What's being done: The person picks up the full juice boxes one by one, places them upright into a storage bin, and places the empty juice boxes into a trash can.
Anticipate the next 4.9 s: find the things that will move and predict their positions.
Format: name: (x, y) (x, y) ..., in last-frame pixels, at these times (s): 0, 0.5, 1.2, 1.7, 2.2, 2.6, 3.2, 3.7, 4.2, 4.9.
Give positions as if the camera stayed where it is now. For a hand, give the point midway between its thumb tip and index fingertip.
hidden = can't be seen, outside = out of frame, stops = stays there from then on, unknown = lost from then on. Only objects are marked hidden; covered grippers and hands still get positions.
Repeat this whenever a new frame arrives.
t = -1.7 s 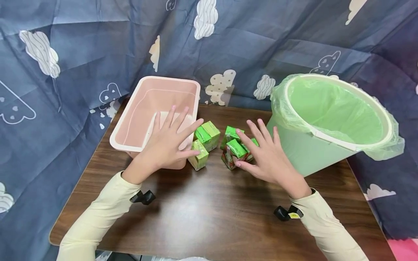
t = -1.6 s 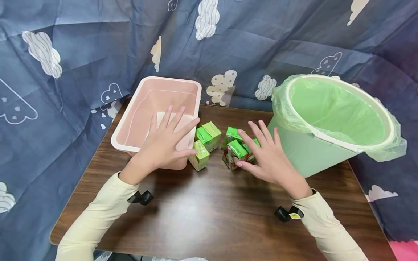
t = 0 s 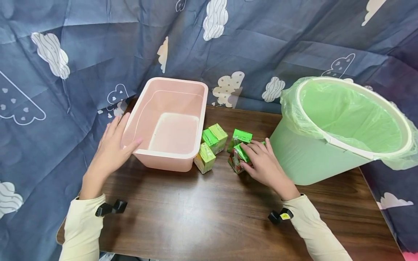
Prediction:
red juice box with green top: (237, 158) (237, 158) (235, 156) (234, 145) (232, 126) (222, 112) (189, 96) (179, 94) (171, 94) (171, 103)
left hand: (142, 126) (139, 133) stops
right hand: (247, 154) (247, 154) (246, 150) (247, 139) (247, 119) (239, 100) (202, 80) (187, 76) (179, 79) (179, 93)

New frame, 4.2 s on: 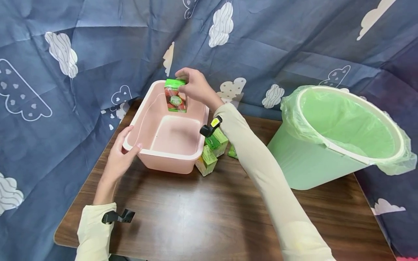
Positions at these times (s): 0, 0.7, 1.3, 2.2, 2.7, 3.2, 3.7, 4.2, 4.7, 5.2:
red juice box with green top: (176, 96) (174, 105) (173, 113) (166, 112) stops
right hand: (184, 82) (182, 96) (182, 105) (181, 105) (180, 107) (176, 96) (177, 94) (185, 99) (211, 109) (250, 128)

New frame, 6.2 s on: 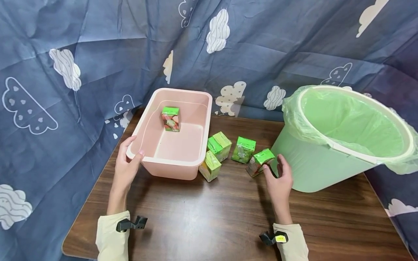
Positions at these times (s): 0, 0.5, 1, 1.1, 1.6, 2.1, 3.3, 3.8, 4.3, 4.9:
red juice box with green top: (260, 162) (259, 162) (259, 164) (260, 164) (260, 162) (242, 147) (184, 98) (180, 101) (168, 110) (159, 125)
right hand: (279, 161) (274, 159) (274, 160) (275, 161) (279, 158) (269, 141) (198, 86) (190, 89) (177, 101) (170, 122)

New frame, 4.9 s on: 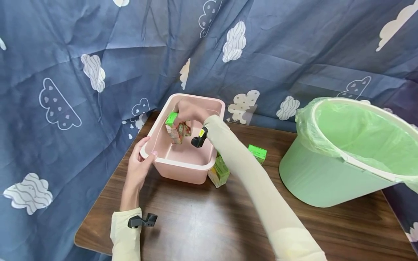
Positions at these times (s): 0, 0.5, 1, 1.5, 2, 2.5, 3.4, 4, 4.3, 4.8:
red juice box with green top: (174, 128) (171, 131) (173, 137) (175, 136) (178, 135) (182, 135) stops
right hand: (183, 126) (179, 130) (181, 134) (181, 135) (185, 136) unknown

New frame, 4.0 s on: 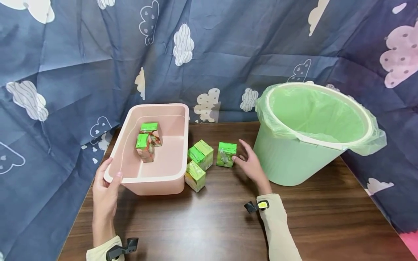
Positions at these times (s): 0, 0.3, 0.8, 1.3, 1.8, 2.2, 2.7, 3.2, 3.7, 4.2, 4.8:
green juice box: (227, 154) (226, 154) (226, 154) (232, 150) (223, 134) (188, 127) (159, 141) (155, 143) (156, 147) stops
right hand: (242, 147) (236, 147) (238, 148) (244, 144) (237, 128) (202, 120) (167, 129) (163, 135) (164, 139) (167, 141) (167, 136)

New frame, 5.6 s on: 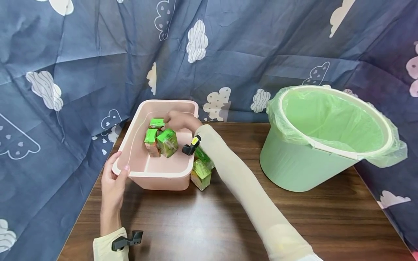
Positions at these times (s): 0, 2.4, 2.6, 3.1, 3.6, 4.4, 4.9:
yellow-green juice box: (201, 175) (201, 175) (201, 175) (197, 170) (195, 167) (196, 180) (207, 175)
left hand: (131, 159) (201, 188) (206, 179) (206, 169) (201, 165) (203, 179) (215, 173)
right hand: (172, 128) (400, 133) (402, 130) (397, 130) stops

